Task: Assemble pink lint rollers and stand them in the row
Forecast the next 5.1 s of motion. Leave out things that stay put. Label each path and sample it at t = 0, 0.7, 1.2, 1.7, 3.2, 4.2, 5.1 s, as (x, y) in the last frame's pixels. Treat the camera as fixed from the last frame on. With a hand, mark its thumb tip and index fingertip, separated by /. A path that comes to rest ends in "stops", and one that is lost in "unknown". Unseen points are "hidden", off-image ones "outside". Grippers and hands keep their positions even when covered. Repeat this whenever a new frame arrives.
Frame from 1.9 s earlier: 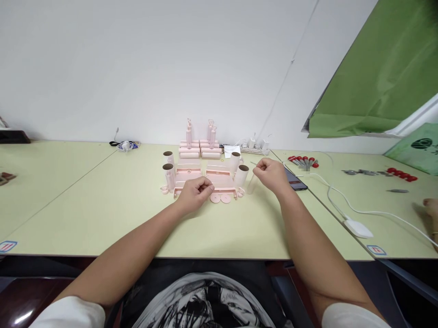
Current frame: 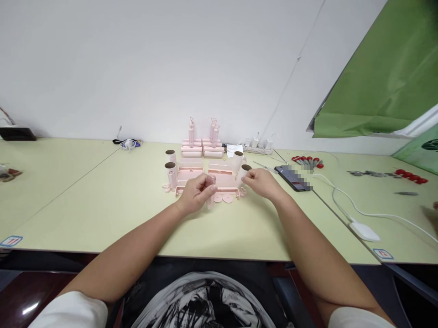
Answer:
translucent pink handle: (211, 190) (215, 216) stops
white lint paper roll: (242, 175) (243, 175) (252, 163) (230, 173) (212, 181) (213, 183) (210, 180)
round pink end cap: (228, 198) (228, 198) (228, 198) (228, 198) (227, 198) (225, 199) (233, 174)
left hand: (217, 186)/(209, 189) (221, 224)/(215, 219) (226, 218)/(224, 208) (221, 188)/(214, 171) (219, 188)/(210, 186) (220, 190)/(211, 189) (219, 189)/(212, 178)
right hand: (245, 180)/(251, 186) (245, 173)/(244, 171) (258, 161)/(259, 162) (244, 167)/(245, 173) (228, 199)/(227, 199) (226, 203)/(223, 197) (232, 179)/(234, 173)

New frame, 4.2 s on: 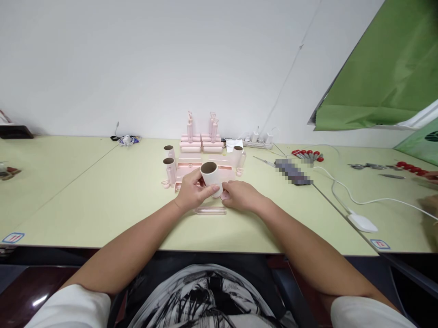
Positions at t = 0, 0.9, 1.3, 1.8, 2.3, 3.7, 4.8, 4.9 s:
round pink end cap: (224, 194) (232, 169) (230, 170) (228, 173) (226, 169) stops
left hand: (218, 185)/(209, 184) (218, 184)/(211, 173) (223, 189)/(220, 173) (224, 189)/(220, 175) (221, 186)/(216, 173) stops
right hand: (225, 198)/(222, 192) (230, 174)/(233, 168) (231, 176)/(232, 170) (229, 179)/(229, 171) (227, 180)/(228, 166) (226, 181)/(224, 170) stops

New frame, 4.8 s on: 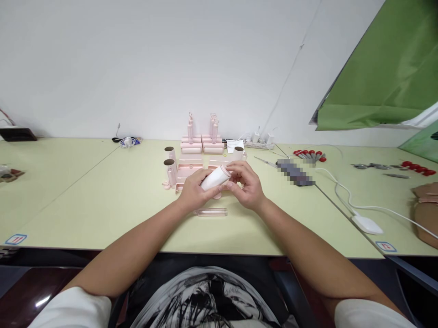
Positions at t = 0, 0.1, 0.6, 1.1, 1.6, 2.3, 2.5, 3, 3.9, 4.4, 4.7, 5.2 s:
white lint paper roll: (215, 178) (215, 178) (215, 178) (215, 178) (215, 178) (215, 178) (215, 178) (215, 178) (209, 174) (201, 172) (203, 177) (205, 183)
round pink end cap: (226, 170) (226, 170) (226, 170) (226, 170) (226, 171) (226, 171) (226, 171) (227, 171) (217, 163) (203, 156) (198, 160) (194, 169)
left hand: (222, 187)/(218, 174) (222, 187)/(218, 174) (222, 187)/(218, 174) (222, 188)/(218, 174) (222, 188)/(218, 175) (222, 188)/(218, 175) (222, 188)/(218, 175) (222, 187)/(219, 173) (216, 180)/(209, 166) (207, 172)/(196, 152) (207, 171)/(196, 162) (208, 172)/(193, 168)
right hand: (227, 183)/(225, 171) (228, 183)/(225, 171) (227, 182)/(226, 172) (228, 181)/(227, 174) (228, 182)/(228, 174) (227, 182)/(227, 174) (227, 182)/(227, 174) (231, 181)/(240, 160) (227, 181)/(224, 169) (219, 198)/(214, 195) (221, 200)/(215, 197) (222, 201)/(218, 199)

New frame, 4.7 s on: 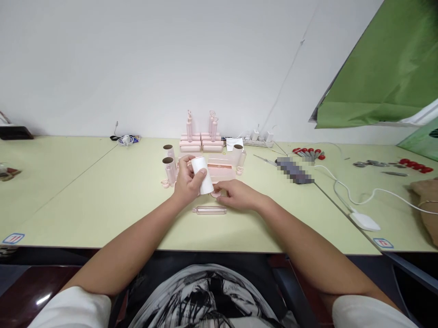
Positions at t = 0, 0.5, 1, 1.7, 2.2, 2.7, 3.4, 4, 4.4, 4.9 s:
white lint paper roll: (202, 175) (204, 181) (204, 175) (209, 170) (218, 179) (218, 176) (203, 168) stops
round pink end cap: (197, 159) (193, 167) (190, 164) (190, 170) hidden hidden hidden hidden hidden hidden
round pink end cap: (216, 194) (220, 196) (223, 184) (227, 170) (230, 170) (229, 165) (206, 151) (208, 150) (208, 150) (205, 153)
left hand: (206, 169)/(195, 160) (207, 170)/(193, 166) (201, 165)/(192, 157) (203, 167)/(199, 164) (223, 188)/(224, 179) (223, 183)/(222, 176) (208, 168)/(204, 168) (210, 169)/(205, 166) (210, 169)/(204, 166) (208, 169)/(202, 156)
right hand: (220, 199)/(214, 196) (222, 199)/(217, 198) (221, 189)/(221, 184) (226, 177)/(230, 170) (232, 175)/(230, 169) (232, 176)/(249, 143) (237, 170)/(236, 168) (231, 187)/(231, 186) (228, 190)/(225, 190) (224, 185)/(220, 173)

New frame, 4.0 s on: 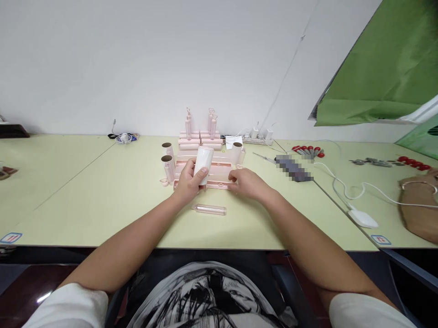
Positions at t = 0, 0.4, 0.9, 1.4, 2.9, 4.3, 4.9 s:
white lint paper roll: (203, 166) (204, 167) (204, 168) (206, 170) (213, 174) (211, 181) (212, 182)
round pink end cap: (207, 148) (207, 148) (204, 150) (207, 153) (221, 163) (224, 180) (224, 183)
pink half-shell roller housing: (222, 184) (219, 188) (225, 177) (221, 175) (224, 175) (224, 177) (223, 180)
left hand: (209, 167)/(204, 164) (210, 167)/(204, 164) (207, 167)/(201, 154) (211, 170)/(205, 156) (215, 185)/(215, 157) (218, 190)/(216, 180) (219, 191)/(215, 180)
right hand: (231, 185)/(231, 184) (227, 188)/(224, 189) (223, 183)/(219, 172) (218, 178)/(219, 169) (221, 177)/(221, 165) (218, 188)/(220, 179) (216, 189)/(224, 182)

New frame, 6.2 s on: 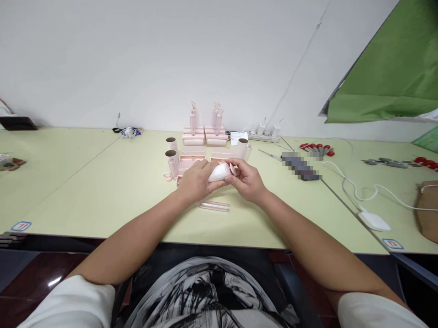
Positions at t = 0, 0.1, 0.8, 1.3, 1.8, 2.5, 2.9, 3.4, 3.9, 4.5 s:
translucent pink handle: (214, 206) (214, 206) (214, 205) (217, 195) (224, 177) (225, 169) (224, 170) (224, 170) (225, 171) (226, 173)
white lint paper roll: (217, 173) (217, 173) (197, 161) (193, 160) (194, 162) (197, 163) (198, 164) (200, 163) stops
round pink end cap: (229, 169) (229, 168) (200, 146) (194, 143) (195, 144) (199, 146) (201, 146) (203, 147) (204, 148) (206, 150)
pink half-shell roller housing: (230, 169) (230, 169) (207, 162) (203, 162) (203, 164) (205, 166) (206, 167) (207, 168) stops
left hand: (227, 182)/(220, 165) (228, 182)/(219, 166) (205, 157)/(199, 161) (200, 153)/(197, 158) (200, 153)/(200, 163) (202, 156)/(201, 163) (206, 159)/(203, 163) (210, 159)/(203, 163) (210, 160)/(204, 163) (212, 162)/(206, 165)
right hand: (225, 178)/(224, 163) (225, 177)/(223, 163) (214, 207)/(212, 198) (221, 199)/(215, 198) (231, 176)/(227, 175) (231, 176)/(228, 171) (229, 176)/(223, 170) (226, 176)/(220, 168) (225, 176)/(220, 169) (224, 177)/(221, 172)

